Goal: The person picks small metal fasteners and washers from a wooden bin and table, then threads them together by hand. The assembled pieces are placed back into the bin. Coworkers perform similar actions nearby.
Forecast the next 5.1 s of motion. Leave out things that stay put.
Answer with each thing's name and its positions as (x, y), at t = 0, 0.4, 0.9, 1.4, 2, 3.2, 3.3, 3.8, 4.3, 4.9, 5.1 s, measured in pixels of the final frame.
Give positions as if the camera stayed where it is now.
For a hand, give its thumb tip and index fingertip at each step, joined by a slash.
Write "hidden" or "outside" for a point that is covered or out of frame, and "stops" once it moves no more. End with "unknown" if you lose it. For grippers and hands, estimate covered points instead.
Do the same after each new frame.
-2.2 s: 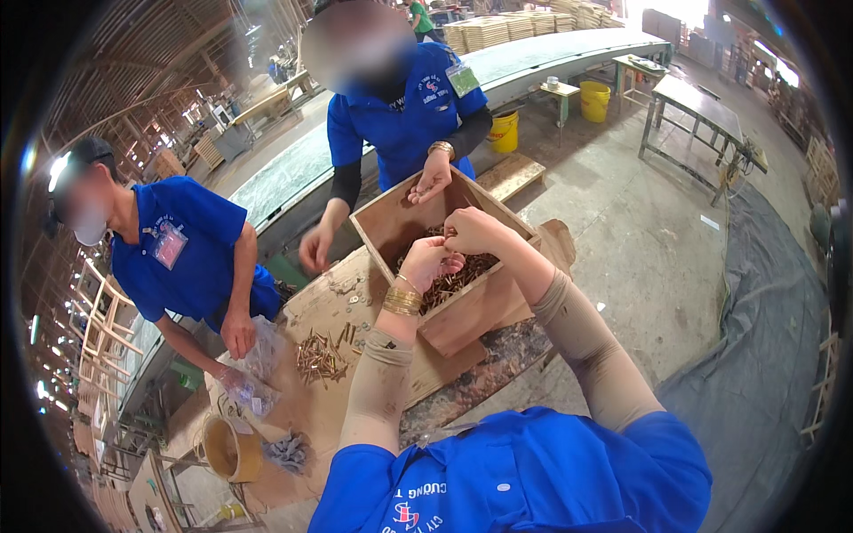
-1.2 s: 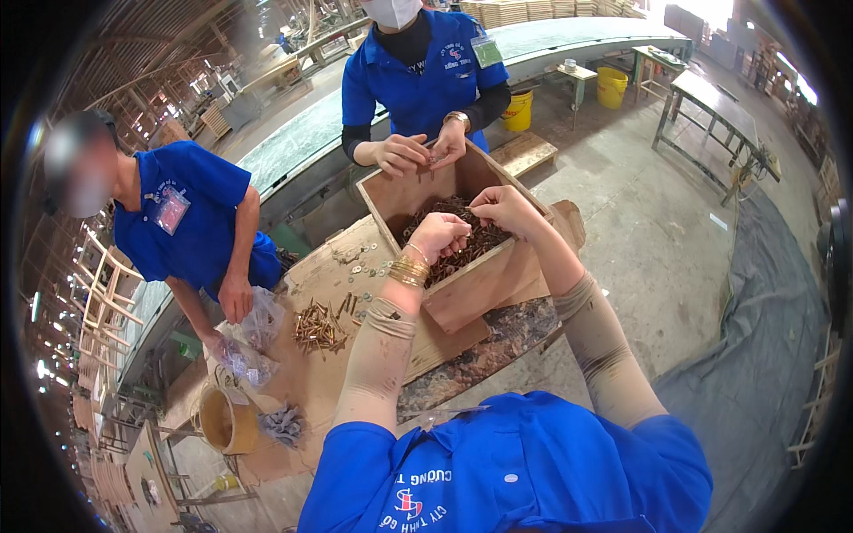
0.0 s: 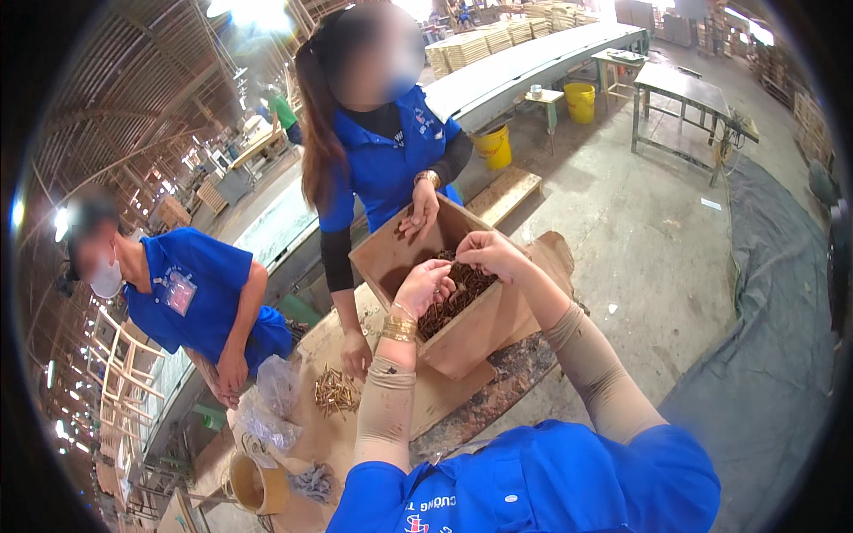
handful of brass bolts: (467, 261) (470, 260) (466, 259) (460, 265) hidden (495, 290) (504, 317) (510, 375) (503, 392) (506, 363) (540, 326)
small bunch of metal washers: (445, 276) (454, 268) (451, 267) (450, 268) hidden (449, 294) (453, 298) hidden hidden hidden hidden
left hand: (447, 269)/(453, 267) (455, 275)/(459, 262) (452, 272)/(455, 265) (447, 268)/(451, 264) (447, 280)/(452, 277) (455, 284)/(456, 286) (456, 287)/(457, 288) (320, 487)/(373, 476) outside (250, 484)/(277, 485) (256, 402)/(266, 389)
right hand: (458, 255)/(458, 254) (464, 251)/(462, 252) (461, 249)/(461, 254) (461, 256)/(462, 256) (446, 274)/(449, 272) (486, 275)/(476, 274) (495, 311)/(487, 313) (505, 373)/(505, 374) (498, 399)/(494, 396) (508, 361)/(505, 361) (531, 308)/(522, 306)

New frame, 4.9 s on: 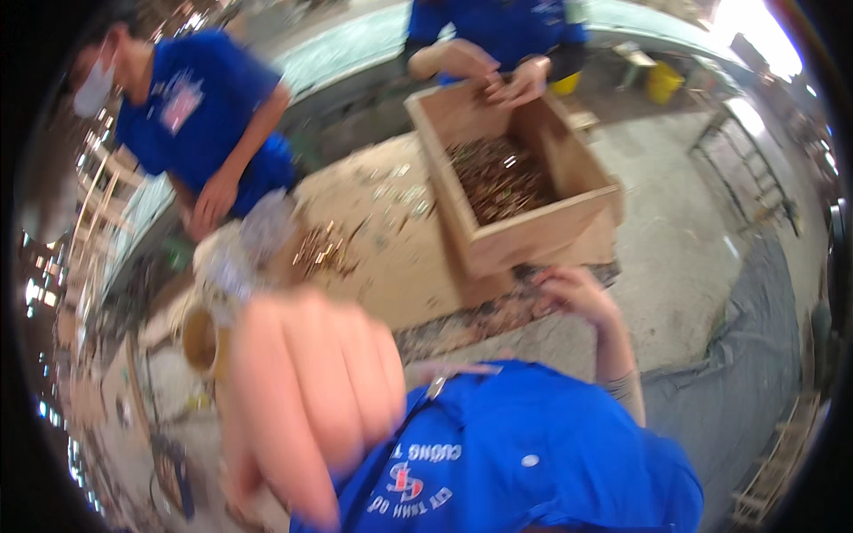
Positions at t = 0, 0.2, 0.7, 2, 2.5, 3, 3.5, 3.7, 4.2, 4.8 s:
handful of brass bolts: (546, 288) (605, 269) (477, 318) (449, 338) (414, 313) (410, 296) (417, 312) (435, 317) (470, 331) (582, 238)
left hand: (250, 464)/(311, 466) (248, 251)/(270, 234) (340, 293)/(338, 288) (337, 249)/(334, 248) (341, 256)/(339, 254) (373, 278)/(384, 275) (420, 309)/(422, 297) (431, 306)/(430, 291) outside (519, 158)/(531, 151)
right hand: (551, 288)/(544, 285) (605, 245)/(594, 239) (461, 301)/(471, 308) (439, 318)/(437, 326) (408, 296)/(405, 302) (414, 271)/(394, 283) (427, 274)/(400, 282) (438, 279)/(421, 290) (467, 305)/(457, 312) (576, 208)/(570, 208)

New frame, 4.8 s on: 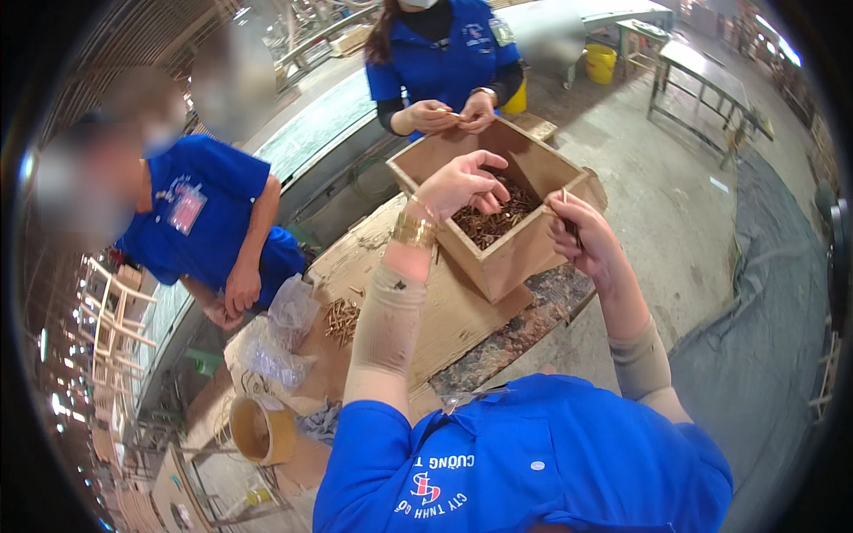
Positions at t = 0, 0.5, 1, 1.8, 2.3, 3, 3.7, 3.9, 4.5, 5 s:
handful of brass bolts: (570, 224) (568, 206) (572, 182) (550, 178) (550, 181) (561, 176) (534, 339) (529, 334) (535, 351) (519, 354)
left hand: (497, 179)/(505, 170) (536, 185)/(533, 195) (523, 191)/(532, 172) (525, 197)/(531, 164) (520, 188)/(531, 174) (513, 175)/(515, 163) (369, 319)/(360, 311) (357, 331)/(349, 308) (353, 327)/(349, 319) (337, 320)/(341, 310)
right hand: (557, 201)/(552, 204) (558, 190)/(557, 190) (559, 177)/(557, 178) (541, 183)/(539, 187) (539, 184)/(540, 187) (560, 155)/(554, 160) (518, 328)/(522, 336) (514, 322)/(516, 329) (524, 340)/(525, 344) (505, 343)/(507, 349)

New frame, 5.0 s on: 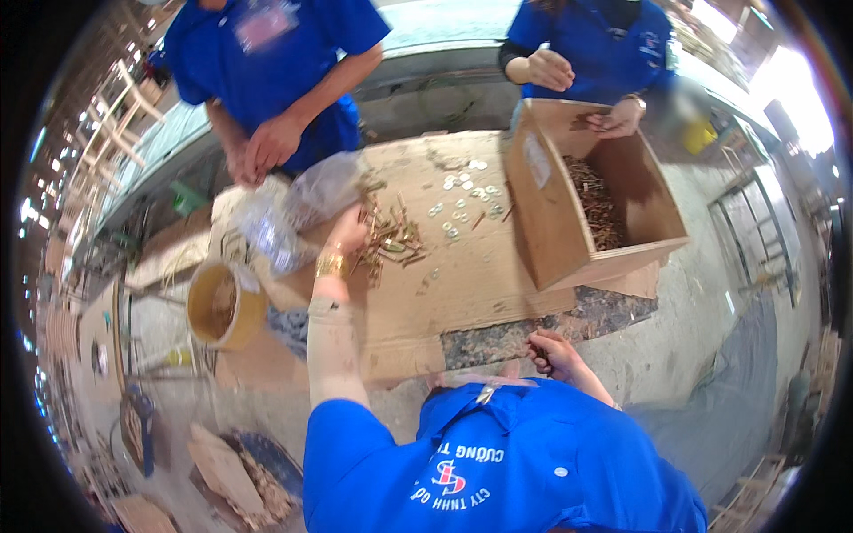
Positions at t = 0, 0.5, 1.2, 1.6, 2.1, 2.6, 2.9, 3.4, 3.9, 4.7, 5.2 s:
handful of brass bolts: (540, 353) (530, 354) (558, 374) (550, 364) (517, 278) hidden hidden hidden hidden (474, 292) (477, 312)
handful of silver washers: (473, 191) (473, 191) hidden hidden (437, 217) (442, 304) (453, 296) (455, 295) (463, 299) (452, 313) (471, 332)
left hand: (368, 224)/(376, 215) (426, 206)/(427, 198) (501, 209)/(498, 183) (491, 217)/(492, 215) (454, 207)/(454, 212) (443, 296)/(449, 298) (441, 285)/(447, 287) (437, 287)/(447, 289) (459, 294)/(470, 289) (444, 291)/(446, 291) (469, 305)/(469, 307)
right hand: (533, 336)/(532, 342) (523, 336)/(522, 343) (554, 354)/(551, 357) (546, 345)/(544, 348) (504, 277)/(506, 285) (487, 229)/(499, 228) (479, 229)/(491, 228) (487, 227)/(491, 227) (489, 252)/(493, 259) (469, 293)/(469, 292) (476, 319)/(481, 314)

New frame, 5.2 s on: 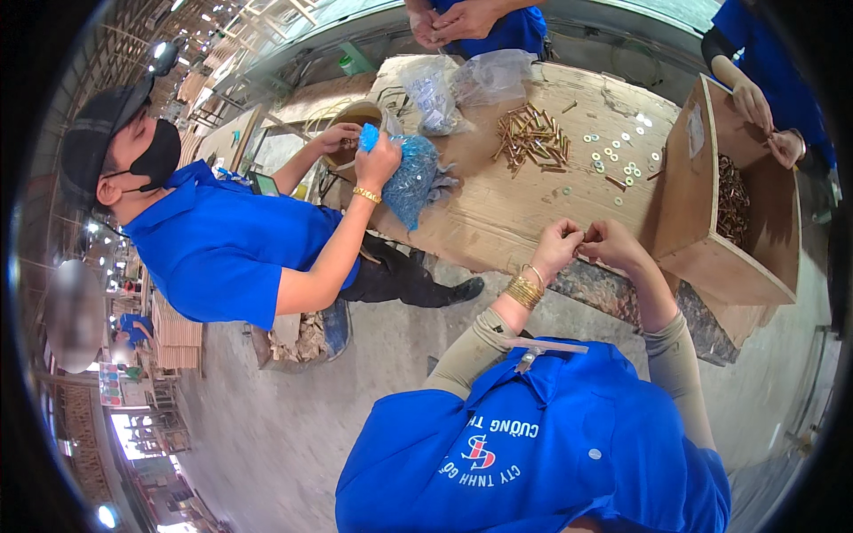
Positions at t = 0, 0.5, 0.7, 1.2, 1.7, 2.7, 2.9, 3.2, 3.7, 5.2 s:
handful of brass bolts: (586, 243) (606, 212) (631, 199) (761, 210) (788, 261) (781, 343) (789, 327) (789, 260) hidden hidden
handful of silver washers: (573, 240) (566, 203) (589, 200) (734, 198) (760, 211) (781, 295) (784, 283) (776, 251) (762, 230) hidden
left hand: (583, 232)/(582, 234) (572, 192)/(572, 193) (591, 186)/(592, 187) (737, 193)/(740, 194) (762, 207)/(765, 209) (780, 298)/(780, 307) (784, 279)/(785, 286) (780, 248)/(784, 250) (769, 228)/(771, 229) (777, 227)/(780, 235)
right hand: (582, 248)/(589, 247) (606, 206)/(602, 203) (629, 198)/(626, 200) (762, 202)/(761, 205) (797, 241)/(792, 232) (786, 336)/(784, 338) (797, 305)/(795, 307) (788, 253)/(788, 257) (771, 225)/(770, 227) (795, 216)/(793, 221)

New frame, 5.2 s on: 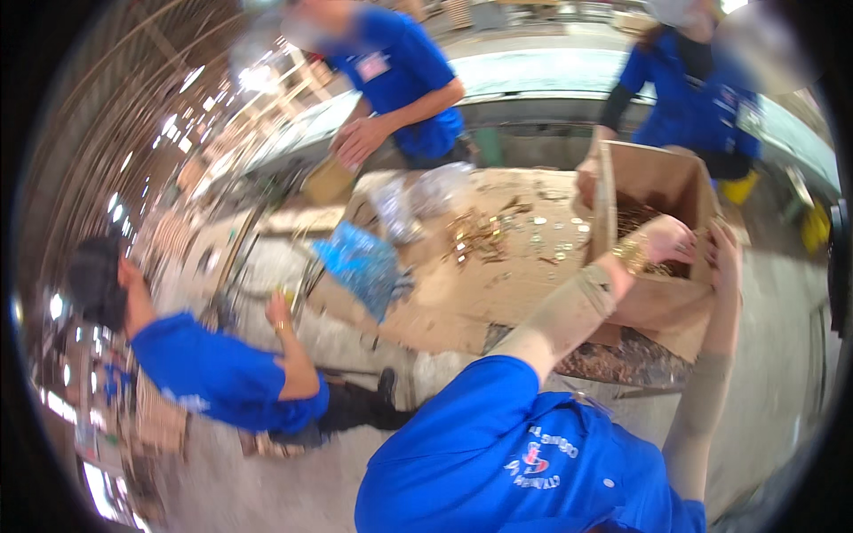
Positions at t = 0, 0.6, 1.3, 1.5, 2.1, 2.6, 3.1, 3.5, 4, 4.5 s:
left hand: (690, 238)/(697, 244) (678, 233)/(685, 233) (680, 239)/(683, 241) (674, 238)/(679, 239) (673, 239)/(677, 241) (671, 244)/(674, 247) (683, 228)/(687, 237) (681, 233)/(687, 234) (676, 230)/(681, 232) (677, 232)/(680, 231)
right hand: (712, 220)/(713, 225) (700, 221)/(699, 225) (689, 235)/(691, 232) (681, 232)/(682, 231) (690, 234)/(690, 229) (692, 233)/(688, 230) (695, 223)/(689, 237) (704, 222)/(703, 233) (696, 223)/(693, 225) (692, 227)/(694, 227)

